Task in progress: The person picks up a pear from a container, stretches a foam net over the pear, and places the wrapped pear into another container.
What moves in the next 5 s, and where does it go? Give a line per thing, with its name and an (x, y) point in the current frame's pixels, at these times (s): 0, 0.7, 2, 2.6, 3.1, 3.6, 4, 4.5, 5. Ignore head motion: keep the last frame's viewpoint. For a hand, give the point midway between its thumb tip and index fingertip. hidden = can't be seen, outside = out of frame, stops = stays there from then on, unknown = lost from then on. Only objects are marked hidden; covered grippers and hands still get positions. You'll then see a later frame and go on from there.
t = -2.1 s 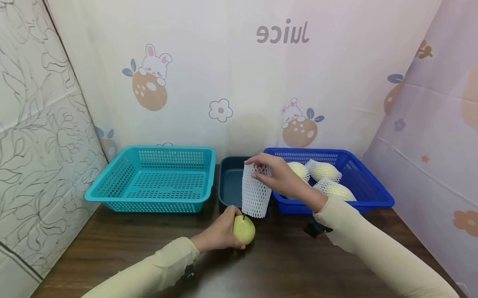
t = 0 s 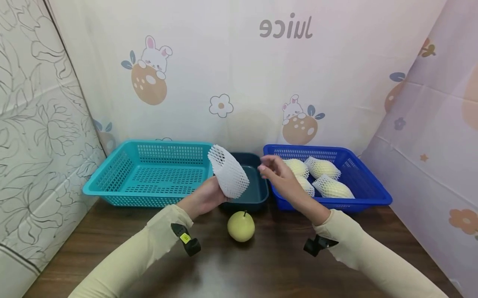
white foam net sleeve: (229, 172) (232, 181) (243, 189) (241, 207) (242, 219) stops
left hand: (242, 174) (245, 178) (242, 184) (239, 200) (237, 212) (237, 214) (235, 216) (237, 213) (240, 208)
right hand: (267, 164) (253, 179) (264, 186) (262, 197) (261, 211) (260, 218) stops

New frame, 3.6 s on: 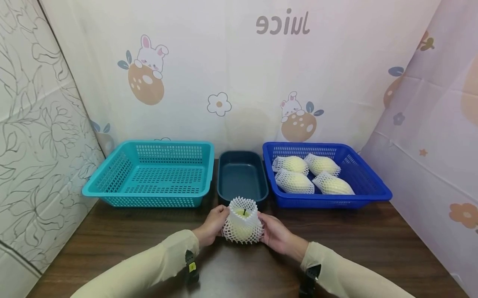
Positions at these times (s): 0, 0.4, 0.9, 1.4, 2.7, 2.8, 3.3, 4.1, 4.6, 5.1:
yellow-green pear: (242, 226) (242, 226) (240, 225) (242, 221) (243, 210) (241, 209) (242, 206) (248, 195) (277, 154) (301, 138)
white foam net sleeve: (243, 222) (241, 222) (240, 222) (242, 219) (243, 206) (241, 206) (241, 203) (248, 192) (276, 149) (299, 136)
left hand: (237, 213) (235, 215) (237, 211) (240, 207) (245, 201) (244, 200) (243, 198) (245, 194) (228, 174) (213, 180)
right hand: (260, 216) (259, 218) (257, 218) (259, 215) (254, 206) (259, 208) (252, 200) (256, 193) (285, 155) (311, 142)

